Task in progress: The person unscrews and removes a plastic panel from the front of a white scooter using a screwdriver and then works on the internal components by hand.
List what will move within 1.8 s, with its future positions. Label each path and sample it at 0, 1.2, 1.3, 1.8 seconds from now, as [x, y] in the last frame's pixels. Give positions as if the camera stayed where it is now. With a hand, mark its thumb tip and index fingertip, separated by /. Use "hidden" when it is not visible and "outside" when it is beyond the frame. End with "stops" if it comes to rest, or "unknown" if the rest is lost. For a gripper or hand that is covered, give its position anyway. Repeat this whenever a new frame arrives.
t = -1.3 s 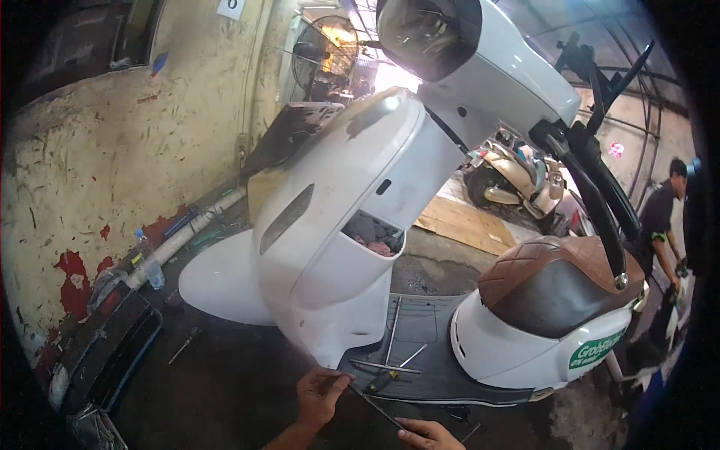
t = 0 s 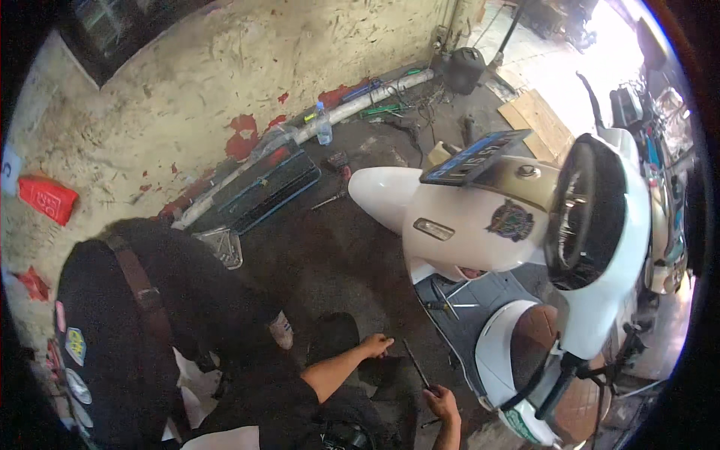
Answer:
long dark screwdriver: [420, 370] [333, 300] [324, 291] [324, 266]
left hand: [394, 338]/[387, 344] [473, 39]/[472, 33] [570, 39]/[569, 34] [603, 111]/[608, 112]
right hand: [422, 392]/[432, 389] [317, 307]/[315, 307] [304, 281]/[303, 281] [306, 256]/[306, 257]

